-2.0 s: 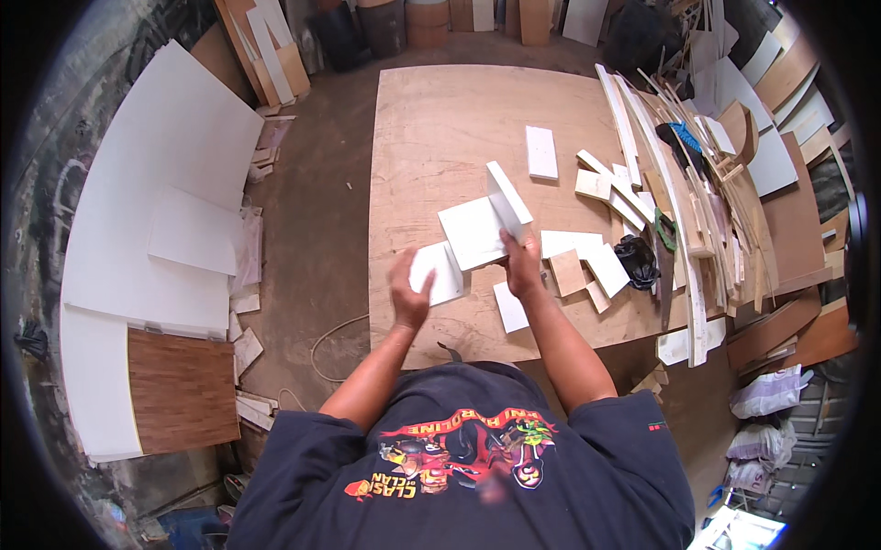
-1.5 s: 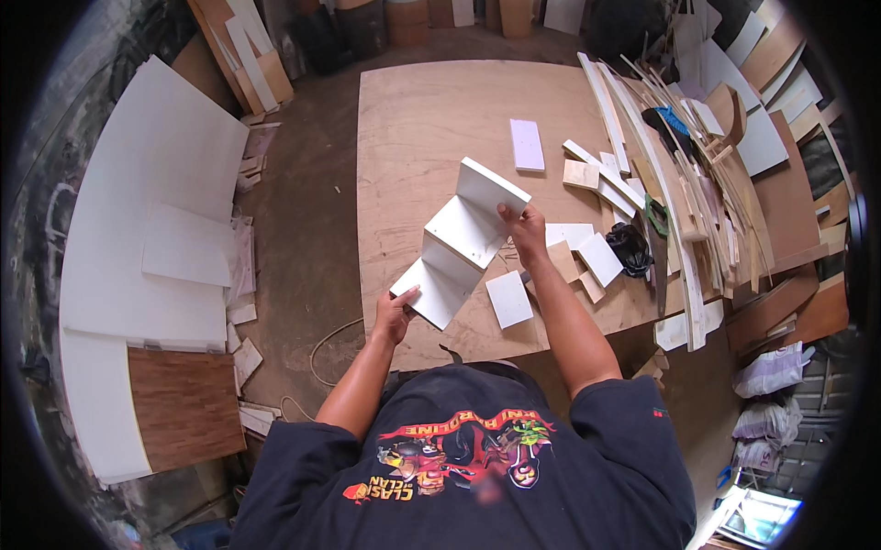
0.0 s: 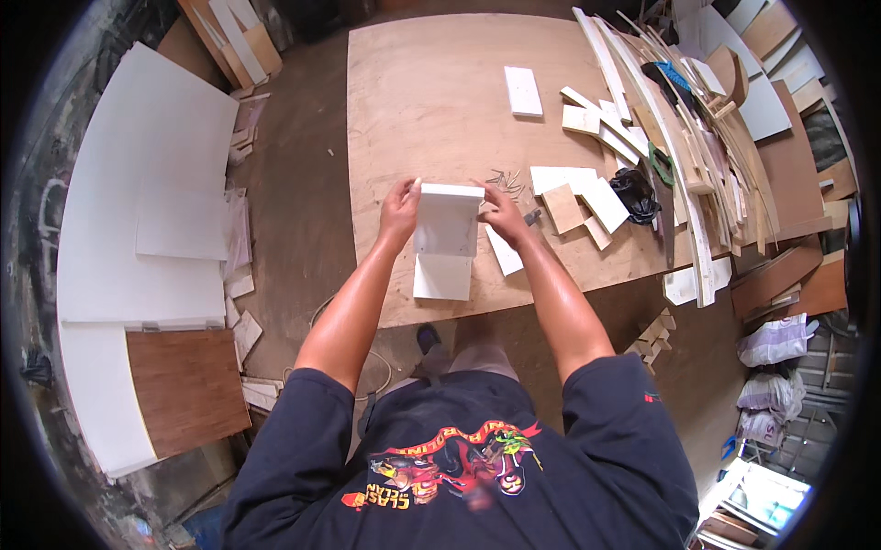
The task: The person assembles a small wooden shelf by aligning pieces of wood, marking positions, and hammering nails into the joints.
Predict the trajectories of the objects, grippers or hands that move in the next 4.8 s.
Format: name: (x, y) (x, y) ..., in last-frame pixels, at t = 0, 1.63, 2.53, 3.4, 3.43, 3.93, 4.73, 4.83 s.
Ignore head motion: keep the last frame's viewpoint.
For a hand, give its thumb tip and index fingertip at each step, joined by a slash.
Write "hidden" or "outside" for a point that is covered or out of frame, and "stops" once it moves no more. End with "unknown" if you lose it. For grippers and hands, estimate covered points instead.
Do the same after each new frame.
white zigzag shelf assembly: (446, 242) (443, 239) (449, 247) (431, 239) (433, 238) (431, 237) (421, 241) (421, 242)
small white wooden panel: (504, 249) (452, 156) (448, 174) (514, 215) (516, 221) (512, 247) (522, 244) (524, 243)
left hand: (420, 183)/(420, 178) (411, 182)/(423, 181) (420, 190)/(420, 183) (393, 206)/(387, 199) (392, 205)/(386, 198) (391, 201)/(385, 197) (368, 224)/(362, 224) (367, 229)/(360, 228)
right hand: (474, 212)/(475, 185) (468, 180)/(464, 172) (477, 172)/(490, 163) (526, 227)/(534, 216) (526, 232)/(533, 220) (516, 266)/(526, 259) (526, 266)/(539, 261) (528, 264)/(541, 259)

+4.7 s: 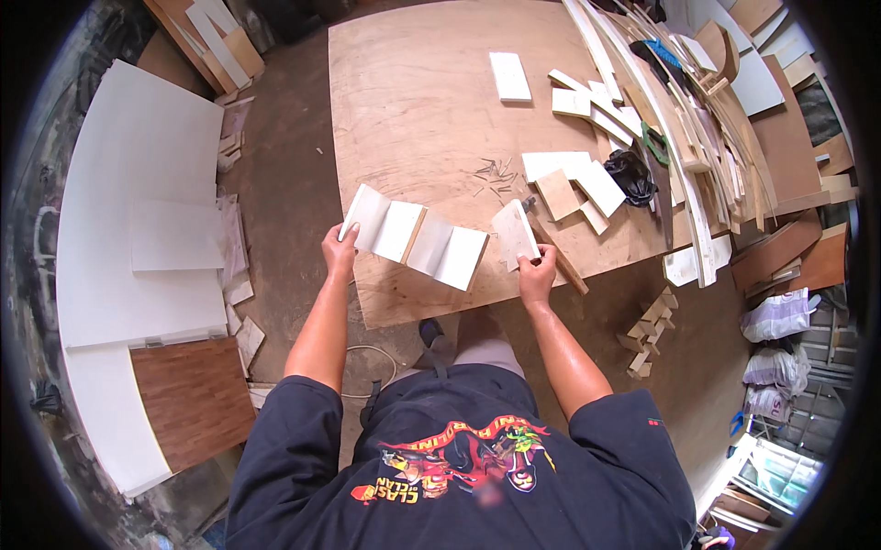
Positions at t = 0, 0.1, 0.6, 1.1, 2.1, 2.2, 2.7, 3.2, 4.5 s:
white zigzag shelf assembly: (413, 236) (413, 238) (415, 238) (429, 239) (434, 235) (436, 236) (446, 251) stops
small white wooden panel: (515, 234) (517, 233) (524, 240) (509, 248) (493, 186) (483, 173) (476, 177) (461, 177) (439, 186)
left hand: (358, 225)/(352, 224) (357, 230)/(351, 229) (359, 232)/(352, 228) (390, 207)/(385, 193) (392, 186)/(405, 185) (396, 189)/(406, 189) (416, 216)/(416, 209) (407, 204)/(419, 203) (402, 197)/(415, 191)
right hand: (521, 255)/(534, 249) (523, 253)/(535, 247) (529, 258)/(543, 252) (530, 250)/(533, 236) (499, 175)/(511, 164) (488, 166)/(498, 154) (475, 158)/(478, 148) (426, 139)/(422, 141) (395, 159)/(402, 164)

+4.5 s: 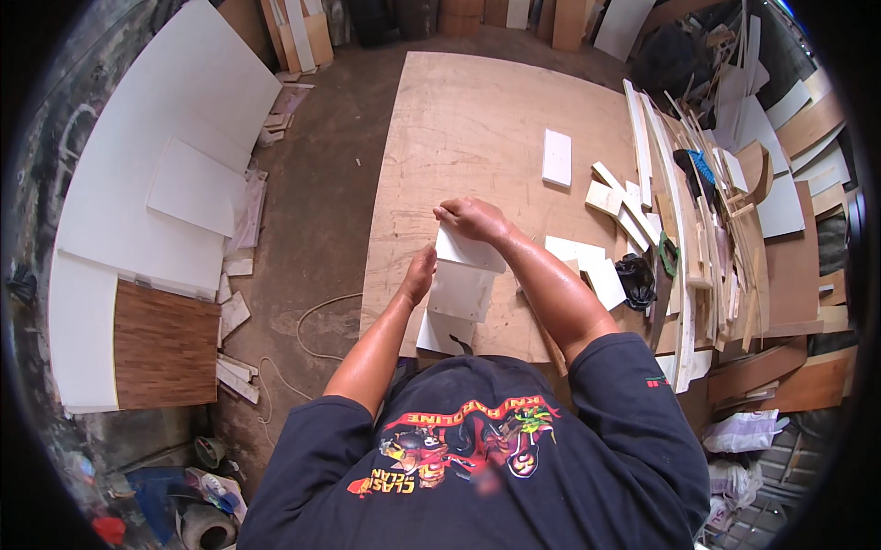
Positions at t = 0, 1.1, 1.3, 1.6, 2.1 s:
right hand: (438, 210)/(441, 215) (475, 209)/(483, 205) (506, 232)/(522, 218) (487, 277)/(499, 252) (489, 276)/(494, 256)

